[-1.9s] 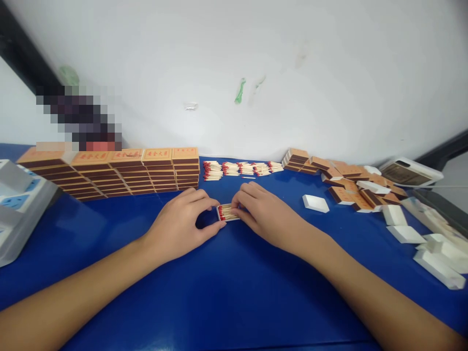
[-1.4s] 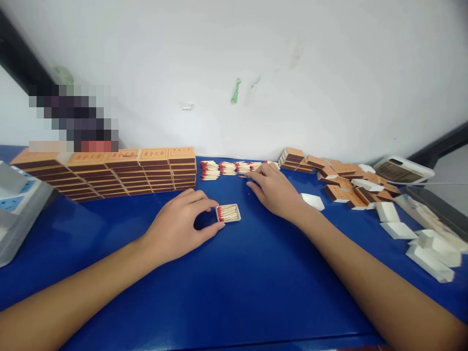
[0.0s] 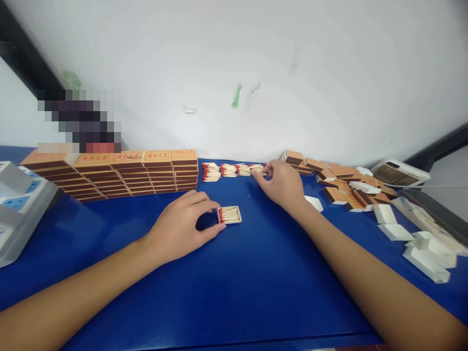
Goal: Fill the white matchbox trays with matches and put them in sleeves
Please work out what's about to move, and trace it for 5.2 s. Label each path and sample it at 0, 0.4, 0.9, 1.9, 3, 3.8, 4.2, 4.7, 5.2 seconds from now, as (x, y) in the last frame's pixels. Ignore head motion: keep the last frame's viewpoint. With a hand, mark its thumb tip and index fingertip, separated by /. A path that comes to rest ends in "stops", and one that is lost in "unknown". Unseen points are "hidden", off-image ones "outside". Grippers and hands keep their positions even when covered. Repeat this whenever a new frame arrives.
red-tipped match: hidden hidden (260, 173) (228, 210) hidden hidden hidden hidden hidden
red-tipped match: hidden hidden hidden hidden hidden (252, 181) (232, 201) stops
right hand: (254, 171)/(264, 175) (264, 170)/(256, 170) (261, 172)/(259, 174) (233, 211)/(230, 214) (251, 187)/(250, 190) (258, 183)/(261, 187) (239, 205)/(242, 210) (236, 204)/(234, 206) (241, 198)/(241, 202)

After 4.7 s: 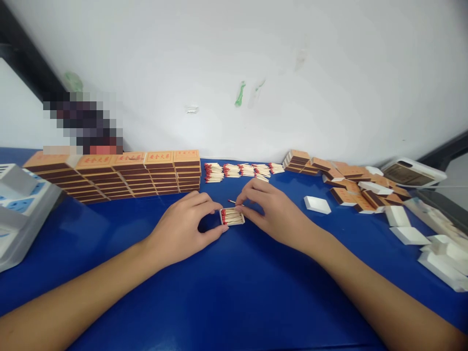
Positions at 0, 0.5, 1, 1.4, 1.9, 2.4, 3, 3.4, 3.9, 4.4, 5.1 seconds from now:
red-tipped match: (235, 203) (237, 204) (232, 211) (231, 214) hidden hidden hidden hidden hidden hidden hidden
right hand: (240, 206)/(238, 208) (245, 199)/(245, 203) (242, 209)/(243, 214) (240, 215)/(238, 218) (239, 216)/(238, 220) (241, 218)/(239, 222) (238, 218)/(235, 220) (234, 217)/(234, 218) (233, 220)/(232, 223) (238, 216)/(238, 218) (245, 217)/(242, 220)

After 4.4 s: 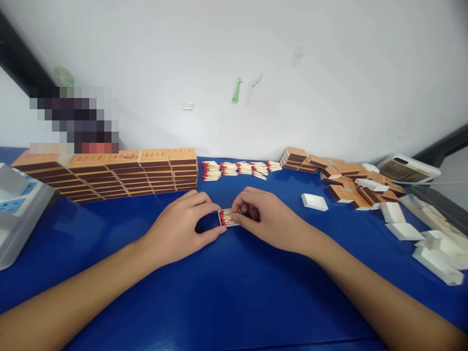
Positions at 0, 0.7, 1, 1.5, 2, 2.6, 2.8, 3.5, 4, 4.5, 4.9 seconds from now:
red-tipped match: hidden hidden hidden hidden hidden (258, 177) (258, 177) (229, 214) hidden hidden hidden
right hand: (236, 215)/(235, 217) (242, 215)/(239, 219) (238, 215)/(235, 221) (236, 214)/(232, 220) (236, 219)/(229, 223) (263, 179)/(265, 182) (262, 179)/(266, 184) (240, 213)/(237, 218) (230, 213)/(232, 210) (229, 214)/(232, 211) (235, 205)/(238, 206)

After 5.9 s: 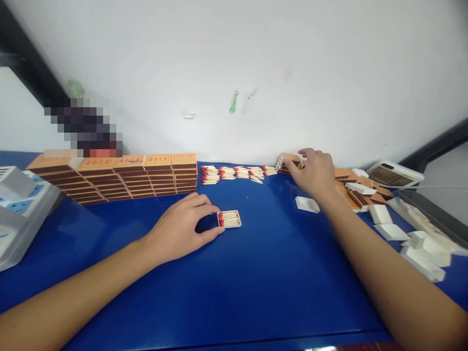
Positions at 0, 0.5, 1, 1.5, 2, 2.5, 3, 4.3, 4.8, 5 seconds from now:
white matchbox tray full of matches: (230, 219) (229, 219) (222, 209) (223, 210) (225, 210) (224, 208) (225, 208) (227, 210) (226, 204) (226, 203)
orange matchbox sleeve: (291, 158) (290, 159) (255, 189) (252, 198) (246, 205) (246, 203) (246, 203) (249, 205) (249, 199) (249, 196)
left hand: (221, 227)/(221, 214) (222, 226)/(222, 214) (217, 216)/(214, 208) (217, 218)/(215, 208) (217, 218)/(218, 207) (217, 218)/(218, 205) (217, 217)/(218, 205) (219, 218)/(219, 208) (222, 212)/(220, 205) (222, 211)/(219, 201)
right hand: (287, 159)/(295, 153) (283, 161)/(282, 155) (259, 202)/(242, 194) (258, 205)/(251, 198) (252, 212)/(243, 200) (252, 211)/(244, 201) (251, 212)/(244, 202) (254, 213)/(246, 204) (252, 203)/(246, 198) (253, 202)/(246, 196)

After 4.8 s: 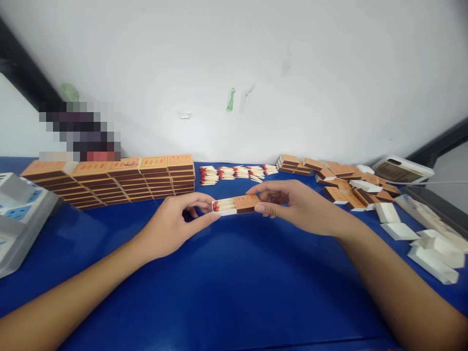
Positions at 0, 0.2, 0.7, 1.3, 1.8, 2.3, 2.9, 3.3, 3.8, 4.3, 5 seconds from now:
white matchbox tray full of matches: (224, 207) (224, 206) (223, 208) (221, 232) (218, 242) hidden hidden hidden hidden hidden hidden
orange matchbox sleeve: (246, 204) (246, 202) (242, 204) (231, 218) (221, 223) (220, 231) (222, 206) (80, 144) (82, 159) stops
left hand: (221, 215)/(219, 207) (220, 214)/(218, 203) (222, 218)/(218, 205) (227, 252)/(221, 199) (227, 257)/(224, 201) (227, 253)/(232, 206) (218, 219)/(220, 196) (89, 158)/(68, 128) (84, 170)/(70, 148) (78, 176)/(72, 151) (77, 170)/(70, 151)
right hand: (252, 206)/(246, 200) (252, 205)/(246, 198) (249, 208)/(242, 198) (238, 212)/(222, 202) (228, 217)/(207, 209) (225, 225)/(203, 222) (235, 206)/(221, 191) (245, 189)/(229, 191) (242, 191)/(229, 200) stops

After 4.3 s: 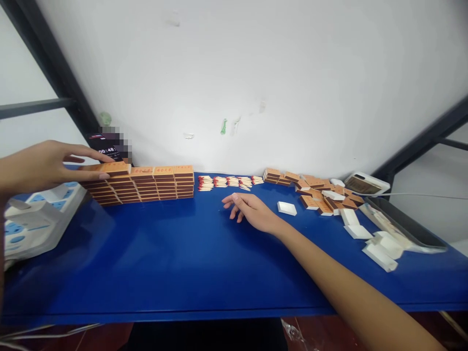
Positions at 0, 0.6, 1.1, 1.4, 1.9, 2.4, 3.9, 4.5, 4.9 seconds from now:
white matchbox tray, mostly empty: (287, 209) (287, 209) (287, 209) (287, 209) (225, 215) (220, 219) stops
red-tipped match: hidden hidden hidden hidden hidden (244, 187) (220, 222) stops
red-tipped match: hidden hidden hidden hidden hidden hidden (245, 190) (245, 193) (224, 213)
left hand: (108, 178)/(103, 160) (108, 174)/(101, 160) (177, 178)/(182, 167) (214, 207)/(214, 208) (215, 227)/(218, 208) (215, 227)/(217, 210) (215, 224)/(218, 216) stops
right hand: (230, 194)/(223, 204) (230, 194)/(223, 205) (241, 198)/(240, 200) (290, 211)/(288, 197) (229, 222)/(225, 212) (246, 188)/(249, 191) (229, 221)/(227, 223) (249, 193)/(251, 196) (231, 210)/(233, 214)

